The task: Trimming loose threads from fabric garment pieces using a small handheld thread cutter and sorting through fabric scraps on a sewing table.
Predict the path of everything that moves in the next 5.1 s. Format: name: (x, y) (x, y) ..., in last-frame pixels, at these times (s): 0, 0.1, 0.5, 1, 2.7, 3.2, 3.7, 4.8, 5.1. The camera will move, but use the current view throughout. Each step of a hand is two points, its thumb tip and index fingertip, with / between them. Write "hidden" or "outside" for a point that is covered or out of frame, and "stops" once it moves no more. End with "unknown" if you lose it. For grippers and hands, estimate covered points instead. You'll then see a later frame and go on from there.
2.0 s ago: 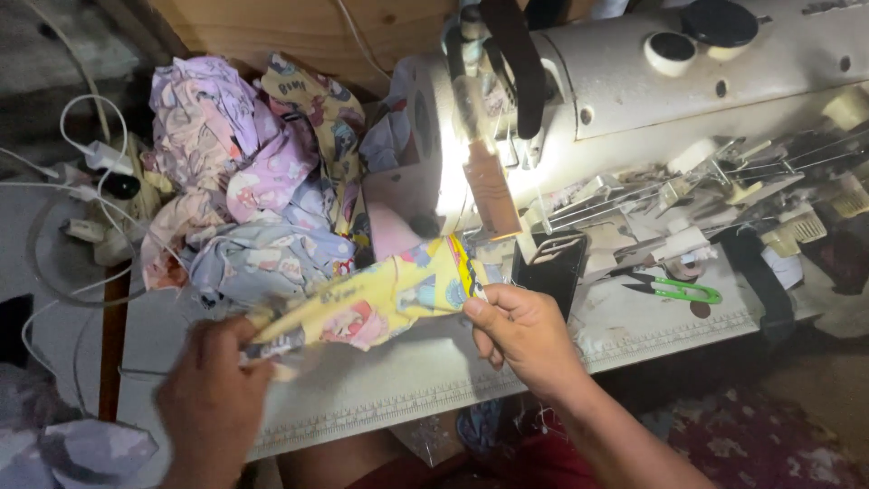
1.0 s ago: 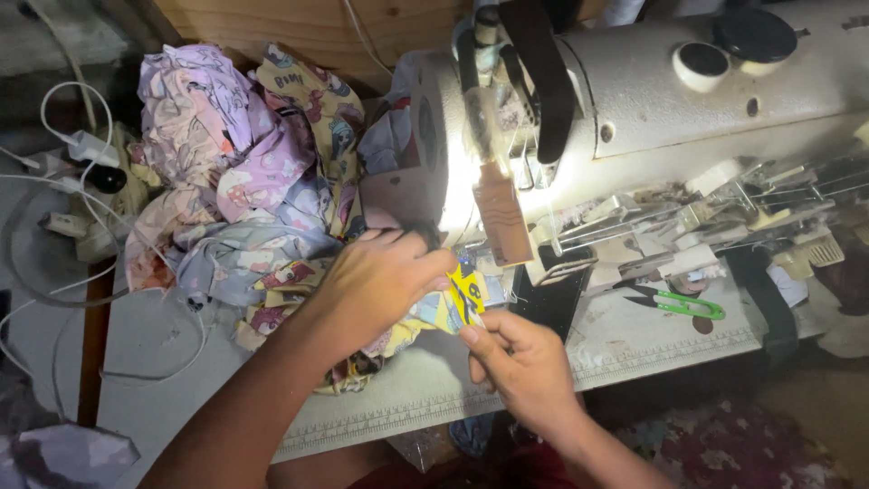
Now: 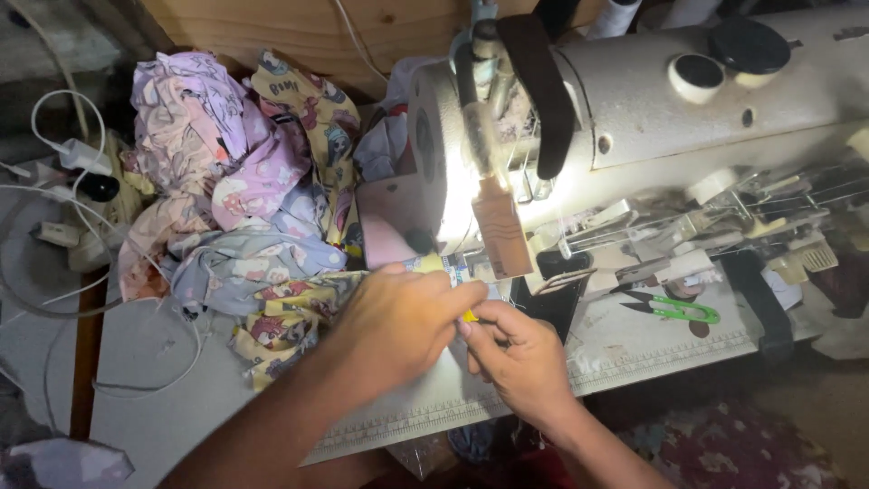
yellow cartoon-print garment: (296, 323) (297, 320) (287, 305) (288, 317) (313, 329) (311, 322) (317, 316) (274, 336) (286, 337)
green thread snips: (671, 307) (671, 307) (671, 307) (671, 307) (671, 307) (671, 307) (671, 307) (445, 314) (415, 299)
left hand: (448, 318)/(455, 313) (441, 304)/(440, 301) (405, 312)/(400, 311) (431, 319)/(416, 319) (442, 261)/(422, 273) (451, 257)/(426, 265) (444, 239)/(428, 252) (366, 297)/(356, 312) (370, 315)/(373, 333)
right hand: (464, 327)/(456, 328) (465, 326)/(456, 320) (435, 314)/(425, 307) (456, 334)/(460, 362) (654, 343)/(639, 343) unknown

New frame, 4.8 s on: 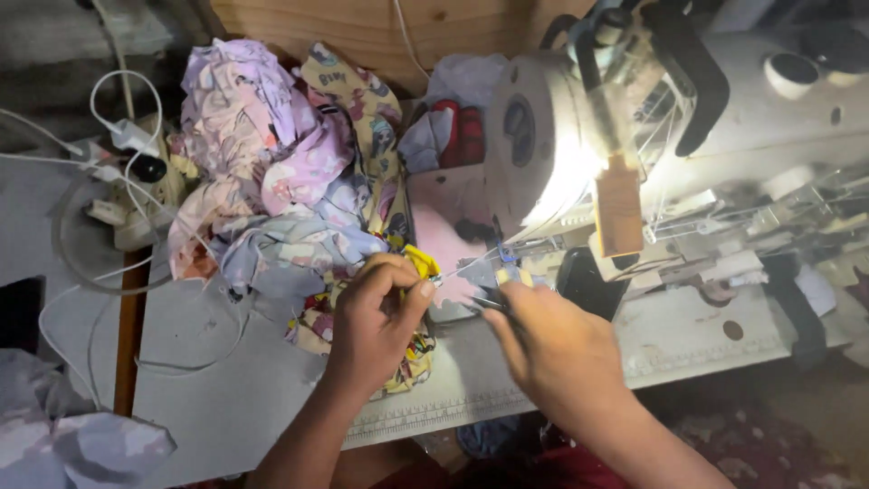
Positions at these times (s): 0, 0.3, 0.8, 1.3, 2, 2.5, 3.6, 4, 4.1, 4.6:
yellow cartoon-print garment: (323, 319) (334, 321) (347, 318) (343, 319) (346, 330) (350, 336) (311, 367) (368, 354) (369, 350) (368, 359)
green thread snips: (497, 304) (467, 287) (503, 339) (509, 354) (467, 354) (459, 360) (699, 317) (699, 317) (693, 314) hidden
left hand: (426, 282)/(415, 298) (431, 301)/(431, 318) (440, 329)/(446, 340) (462, 345)/(460, 339) (435, 356)/(433, 354) (426, 364)/(434, 375) (107, 339)/(90, 311) (433, 472)/(419, 480) (450, 463)/(417, 439) (449, 483)/(438, 470)
right hand: (491, 313)/(507, 297) (463, 300)/(491, 300) (465, 317)/(463, 317) (457, 353)/(479, 324) (454, 361)/(473, 345) (457, 361)/(484, 366) (453, 433)/(450, 398) (676, 360)/(674, 341) (695, 331)/(694, 308) (580, 426)/(578, 390)

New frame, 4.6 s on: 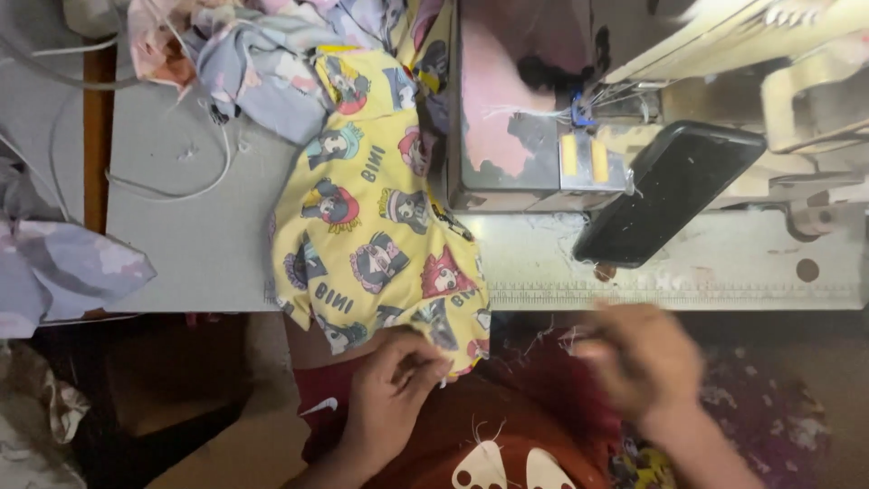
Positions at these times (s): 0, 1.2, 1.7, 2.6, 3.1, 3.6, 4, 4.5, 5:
yellow cartoon-print garment: (373, 224) (379, 219) (380, 214) (374, 206) (379, 207) (389, 229) (420, 248) (414, 235) (404, 216)
green thread snips: hidden (494, 377) (506, 371) (519, 303) (487, 256) (745, 255) (751, 261) stops
left hand: (443, 368)/(433, 353) (452, 383)/(450, 339) (427, 378)/(427, 336) (451, 254)/(452, 250) (461, 253)/(462, 257) (470, 338)/(460, 368) (455, 361)/(436, 334) (424, 236)/(417, 225) (462, 308)/(484, 321)
right hand: (594, 339)/(603, 303) (487, 386)/(504, 362) (497, 374)/(517, 348) (503, 311)/(519, 287) (488, 271)/(496, 260) (702, 267)/(719, 241) (586, 387)/(568, 358) (530, 336)/(534, 340) (554, 314)/(536, 339)

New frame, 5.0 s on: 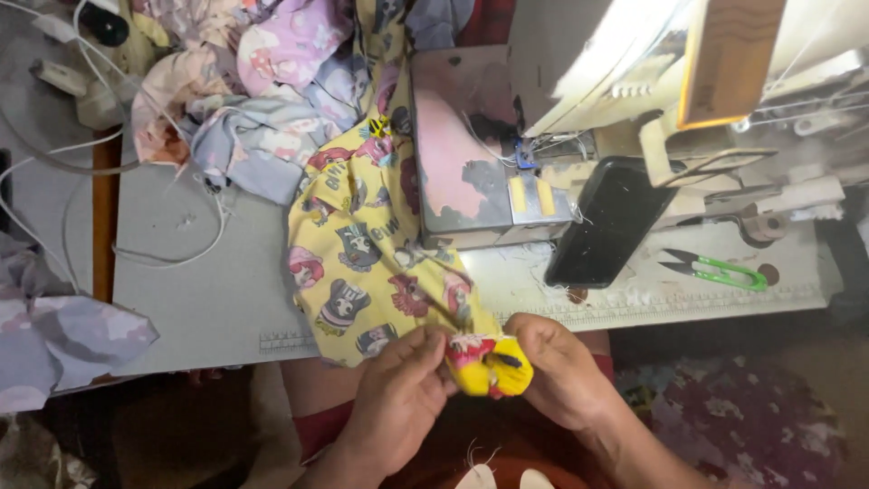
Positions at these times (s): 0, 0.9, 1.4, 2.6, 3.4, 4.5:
yellow cartoon-print garment: (383, 258) (382, 255) (373, 256) (372, 260) (399, 267) (456, 218)
left hand: (442, 339)/(465, 349) (466, 377)/(473, 361) (430, 359)/(442, 352) (446, 382)/(451, 363) (453, 238)/(451, 259) (504, 99)/(494, 65)
right hand: (527, 337)/(516, 362) (486, 359)/(512, 389) (493, 374)/(477, 355) (489, 378)/(482, 347) (504, 313)/(502, 344) (542, 222)/(527, 257)

